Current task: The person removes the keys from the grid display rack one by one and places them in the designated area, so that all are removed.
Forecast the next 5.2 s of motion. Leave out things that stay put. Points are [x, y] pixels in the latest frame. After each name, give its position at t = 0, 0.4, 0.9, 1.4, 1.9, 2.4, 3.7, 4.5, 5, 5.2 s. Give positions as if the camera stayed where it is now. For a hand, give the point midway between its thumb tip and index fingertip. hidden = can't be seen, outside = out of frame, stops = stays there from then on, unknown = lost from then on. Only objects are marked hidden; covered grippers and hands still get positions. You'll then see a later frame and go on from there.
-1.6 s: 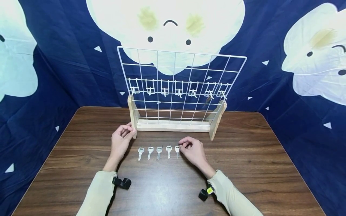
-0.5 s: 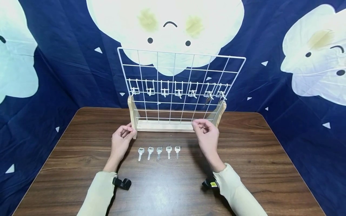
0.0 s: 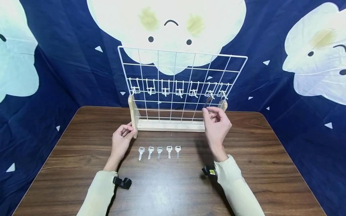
silver key: [209, 100] [209, 100] [209, 98] [209, 98] [208, 103] [209, 105] [197, 125] [194, 137] [192, 142] [191, 144]
right hand: [201, 108] [206, 101] [205, 96] [205, 97] [206, 98] [207, 101] [194, 118] [192, 131] [190, 138] [188, 140]

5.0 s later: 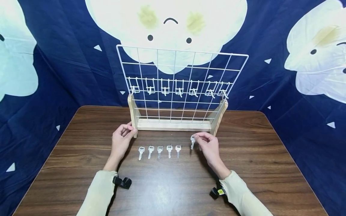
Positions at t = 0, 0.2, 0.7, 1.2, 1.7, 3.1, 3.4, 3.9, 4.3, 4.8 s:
silver key: [192, 142] [191, 143] [187, 149] stops
right hand: [190, 137] [188, 139] [184, 145] [184, 146] [184, 145] [190, 135] [194, 131] [208, 117] [218, 104] [218, 97]

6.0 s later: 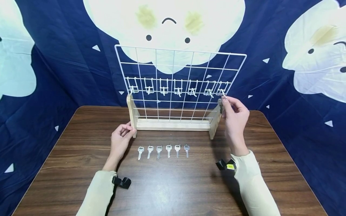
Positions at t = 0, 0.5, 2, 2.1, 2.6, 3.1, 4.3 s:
silver key: [221, 105] [220, 106] [203, 132] [202, 134] [199, 142] [196, 148] [195, 150]
right hand: [219, 98] [219, 99] [201, 128] [200, 129] [197, 138] [194, 144] [190, 148]

